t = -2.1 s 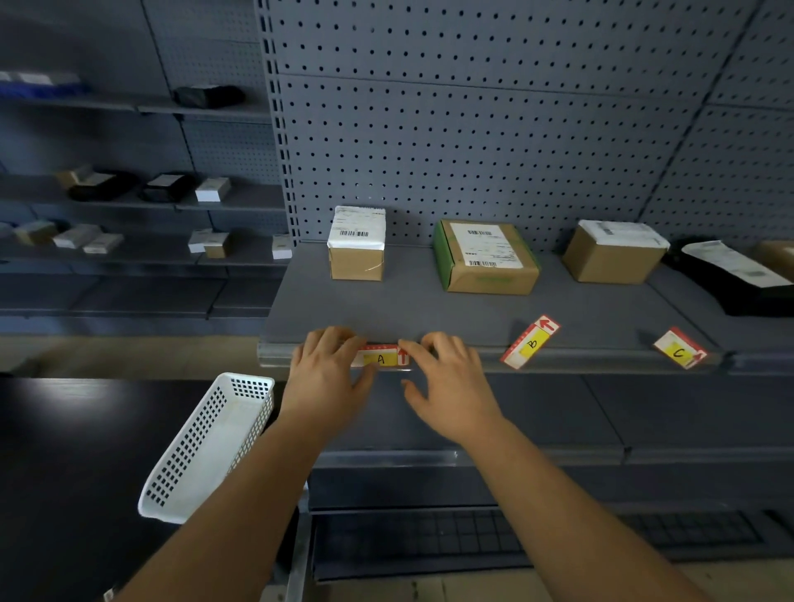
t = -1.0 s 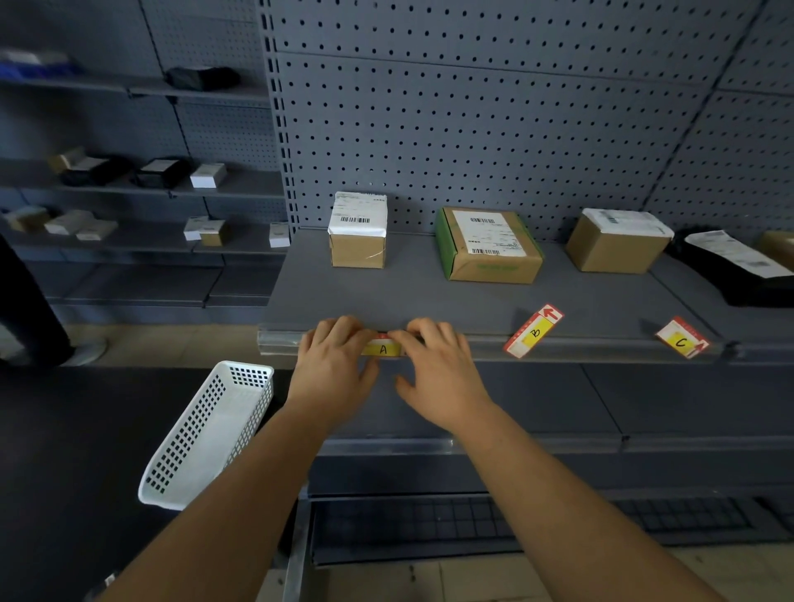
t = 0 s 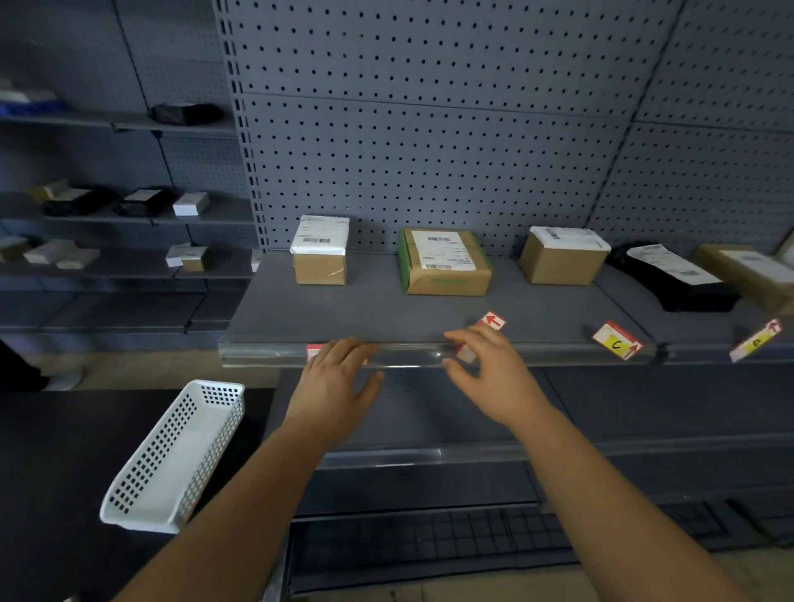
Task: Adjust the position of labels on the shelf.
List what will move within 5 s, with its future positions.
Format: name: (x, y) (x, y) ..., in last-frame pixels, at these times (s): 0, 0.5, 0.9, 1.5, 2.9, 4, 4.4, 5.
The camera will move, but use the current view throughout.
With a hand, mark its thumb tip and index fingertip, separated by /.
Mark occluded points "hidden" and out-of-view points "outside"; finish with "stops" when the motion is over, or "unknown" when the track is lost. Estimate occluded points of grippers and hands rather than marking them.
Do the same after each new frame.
red and yellow label B: (480, 336) (480, 337) (494, 350) stops
left hand: (378, 372)/(373, 349) (455, 368)/(448, 344) (474, 364)/(464, 341) (478, 366)/(468, 344) (485, 367)/(481, 344) (515, 390)/(502, 355) (588, 415)/(569, 383) (629, 382)/(607, 356)
right hand: (446, 361)/(444, 337) (492, 342)/(483, 300) (517, 363)/(512, 331) (522, 361)/(516, 336) (516, 374)/(514, 341) (569, 392)/(566, 364) (644, 423)/(640, 389) (676, 383)/(664, 358)

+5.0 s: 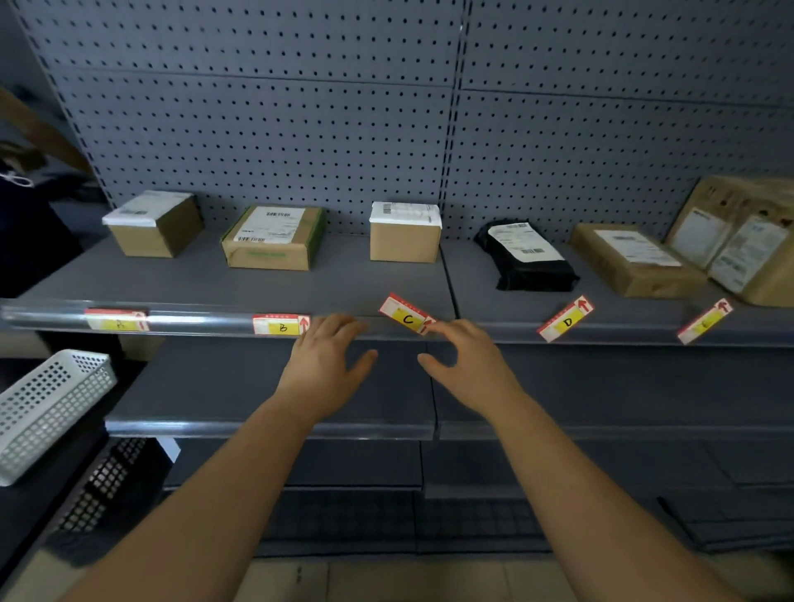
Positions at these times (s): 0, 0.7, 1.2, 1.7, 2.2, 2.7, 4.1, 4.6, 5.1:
red and yellow label C: (408, 315) (398, 324) stops
left hand: (371, 351)/(363, 327) (356, 336)/(353, 315) (373, 341)/(371, 315) (378, 338)/(375, 315) (377, 334)/(373, 319) (381, 335)/(378, 317) (448, 383)/(443, 364) (561, 372)/(550, 349) (568, 354)/(555, 333)
right hand: (421, 355)/(424, 330) (402, 339)/(400, 315) (409, 346)/(412, 311) (406, 350)/(408, 314) (406, 342)/(411, 315) (408, 343)/(412, 315) (501, 389)/(509, 363) (621, 375)/(620, 342) (620, 341)/(611, 310)

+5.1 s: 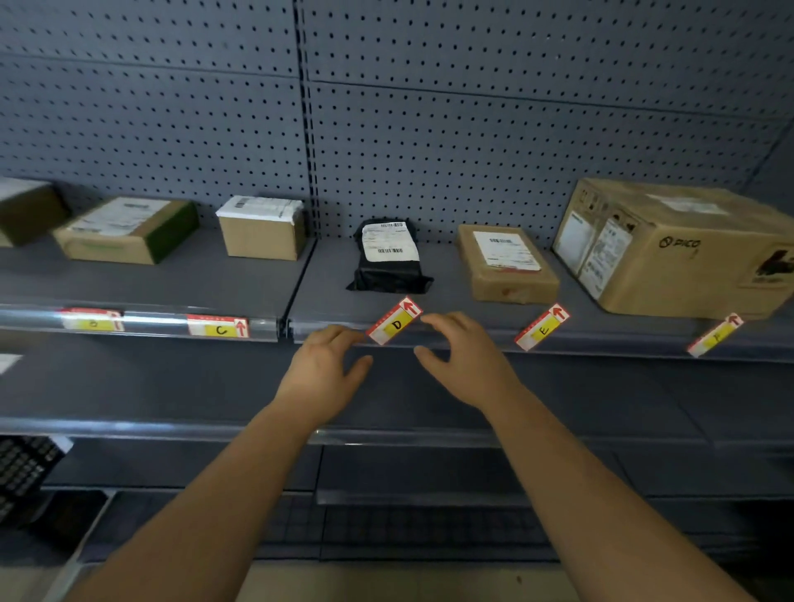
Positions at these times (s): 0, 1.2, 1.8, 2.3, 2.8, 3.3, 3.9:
red and yellow label D: (395, 321) (399, 323) (404, 335) stops
left hand: (367, 357)/(362, 335) (381, 345)/(378, 325) (386, 345)/(382, 323) (384, 347)/(381, 330) (384, 343)/(383, 329) (496, 411)/(470, 376) (544, 377)/(530, 351)
right hand: (419, 346)/(420, 313) (415, 347)/(418, 296) (420, 365)/(425, 317) (417, 361)/(420, 327) (419, 362)/(423, 330) (542, 405)/(538, 370) (602, 376)/(593, 340)

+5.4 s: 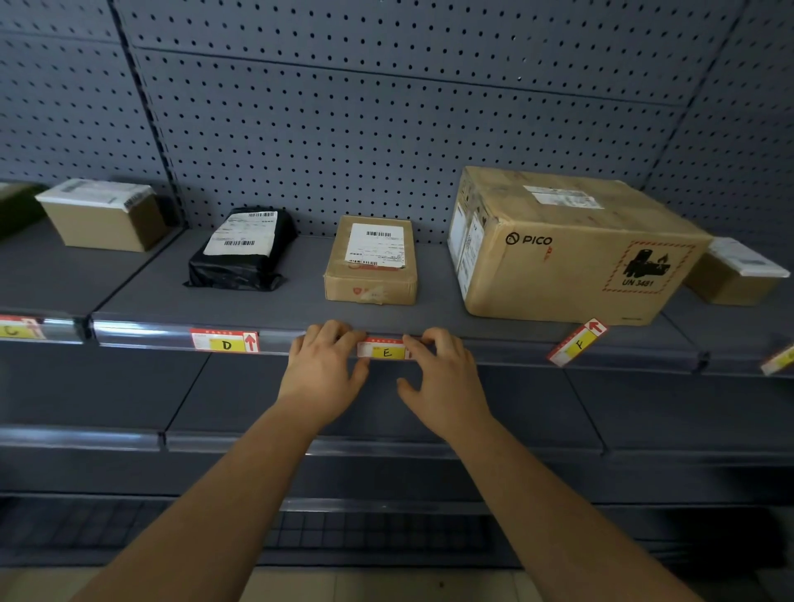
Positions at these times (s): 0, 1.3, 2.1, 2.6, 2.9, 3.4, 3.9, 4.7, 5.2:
red and yellow label F: (577, 343) (579, 343) (578, 355) (579, 359) stops
red and yellow label G: (780, 360) (780, 360) (780, 360) (780, 360) (780, 360) (780, 360) (782, 354) (763, 363) (760, 367)
left hand: (364, 359)/(361, 336) (549, 382)/(530, 357) (579, 374)/(567, 350) (577, 376)/(569, 351) (585, 374)/(575, 346) (698, 439)/(675, 405) (785, 382)/(765, 358) outside/(784, 353) outside/(783, 355)
right hand: (398, 378)/(407, 335) (604, 375)/(598, 347) (614, 391)/(614, 341) (608, 385)/(608, 349) (613, 389)/(611, 349) (769, 453)/(756, 415) outside outside outside

